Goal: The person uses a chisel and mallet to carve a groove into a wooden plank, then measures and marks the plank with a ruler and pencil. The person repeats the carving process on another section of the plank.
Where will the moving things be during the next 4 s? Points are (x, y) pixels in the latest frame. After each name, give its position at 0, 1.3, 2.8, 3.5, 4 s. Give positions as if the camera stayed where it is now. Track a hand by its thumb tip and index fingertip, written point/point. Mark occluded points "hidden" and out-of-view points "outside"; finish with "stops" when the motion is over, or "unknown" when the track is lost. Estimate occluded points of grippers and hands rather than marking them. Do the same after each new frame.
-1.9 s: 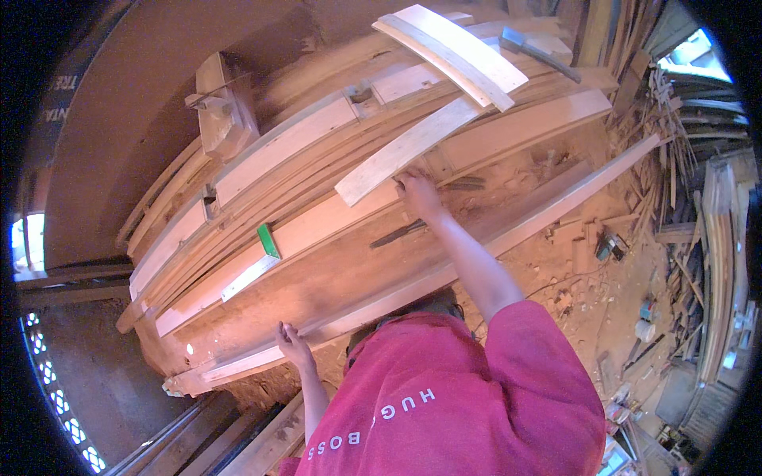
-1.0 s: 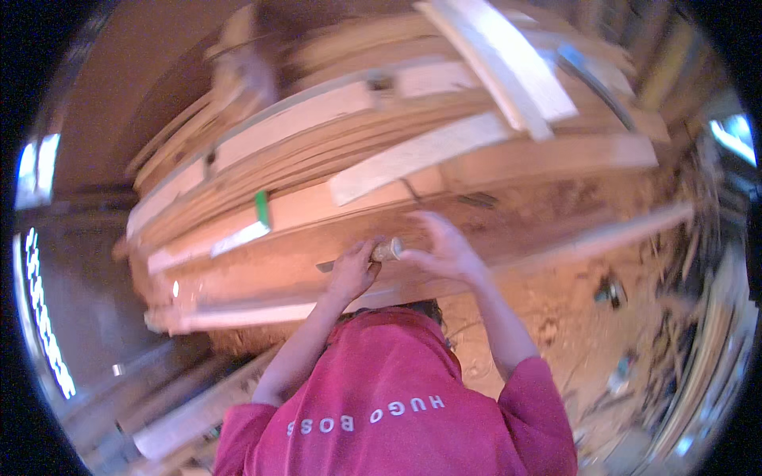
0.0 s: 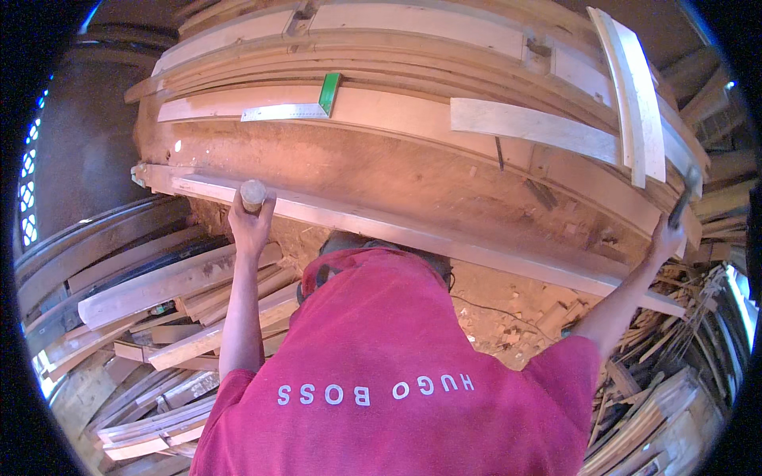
wooden-handled chisel: (252, 199) (303, 283) (330, 270) stops
hatchet-shaped metal mallet: (685, 196) (260, 374) (266, 343) (261, 345) (252, 335)
left hand: (272, 195)/(260, 186) (280, 305)/(289, 300) (309, 286)/(319, 279) stops
right hand: (666, 213)/(672, 224) (272, 359)/(280, 367) (274, 330)/(280, 340) (265, 327)/(274, 336) (269, 308)/(282, 316)

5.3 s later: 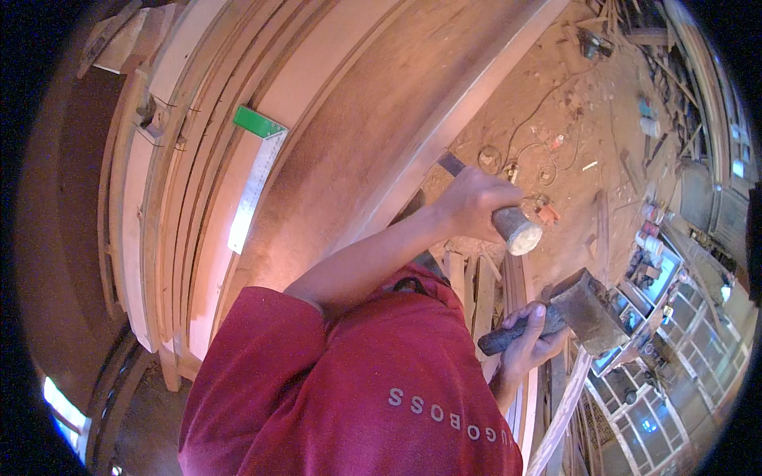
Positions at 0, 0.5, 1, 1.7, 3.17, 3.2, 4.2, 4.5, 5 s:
wooden-handled chisel: (489, 202) (494, 192) (503, 183) (496, 189) (489, 189) (490, 189) (485, 210) (483, 206) (489, 194)
hatchet-shaped metal mallet: (567, 317) (568, 302) (568, 299) (568, 297) (579, 295) (573, 289) (579, 298) (576, 296) (573, 293)
left hand: (509, 231)/(507, 210) (521, 217)/(511, 200) (531, 206)/(520, 187) (522, 217)/(515, 194) (519, 217)/(501, 199) (520, 217)/(500, 198) (508, 239)/(498, 218) (508, 234)/(498, 214) (518, 219)/(505, 201)
right hand: (540, 306)/(549, 307) (538, 295)/(551, 292) (538, 292)/(551, 287) (538, 291)/(552, 285) (542, 289)/(558, 280) (539, 286)/(556, 278) (542, 293)/(557, 287) (539, 292)/(561, 281) (536, 290)/(552, 279)

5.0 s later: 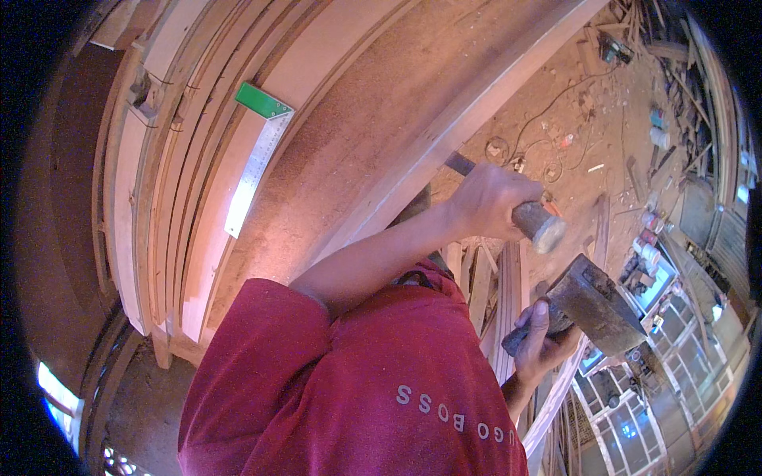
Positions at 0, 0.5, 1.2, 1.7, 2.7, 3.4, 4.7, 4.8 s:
wooden-handled chisel: (506, 200) (501, 205) (499, 205) (497, 207) (492, 215) (486, 214) (482, 235) (485, 247)
hatchet-shaped metal mallet: (579, 311) (577, 309) (570, 304) (570, 311) (574, 307) (562, 305) (576, 329) (575, 326)
left hand: (533, 228)/(523, 210) (526, 237)/(516, 215) (520, 238)/(512, 215) (520, 243)/(513, 220) (512, 246)/(505, 225) (510, 243)/(505, 228) (501, 264)/(502, 252) (501, 277)/(501, 262)
right hand: (543, 304)/(560, 293) (542, 302)/(561, 289) (531, 305)/(557, 289) (533, 306)/(553, 296) (537, 302)/(553, 293) (530, 306)/(550, 297) (540, 314)/(555, 306) (543, 310)/(550, 308)

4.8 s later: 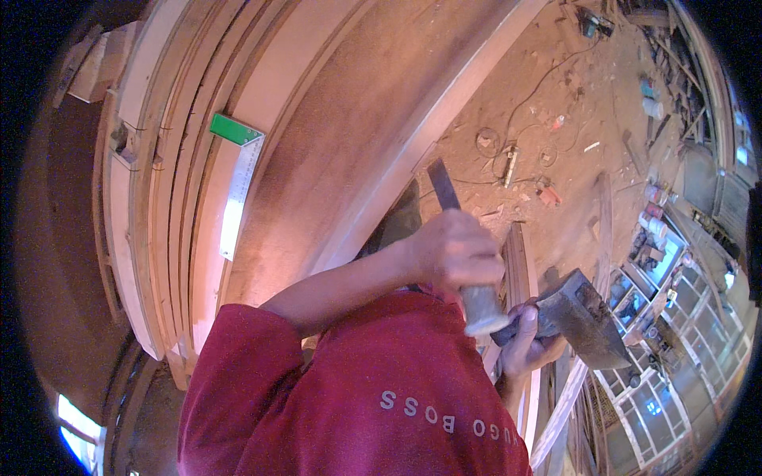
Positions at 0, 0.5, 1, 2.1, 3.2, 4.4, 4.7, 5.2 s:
wooden-handled chisel: (462, 248) (466, 212) (463, 209) (461, 210) (461, 191) (434, 144) (414, 140) (428, 139)
hatchet-shaped metal mallet: (568, 321) (565, 314) (565, 312) (554, 326) (514, 260) (575, 323) (533, 268) (542, 224)
left hand: (483, 277)/(479, 261) (495, 237)/(476, 227) (496, 224)/(474, 225) (493, 225)/(475, 223) (487, 207)/(484, 192) (466, 150)/(457, 145) (454, 149)/(454, 122) (461, 154)/(462, 132)
right hand: (531, 307)/(539, 304) (527, 304)/(537, 301) (527, 303)/(537, 298) (512, 311)/(523, 305) (504, 285)/(515, 266) (540, 349)/(557, 326) (523, 300)/(543, 274) (517, 274)/(534, 251)

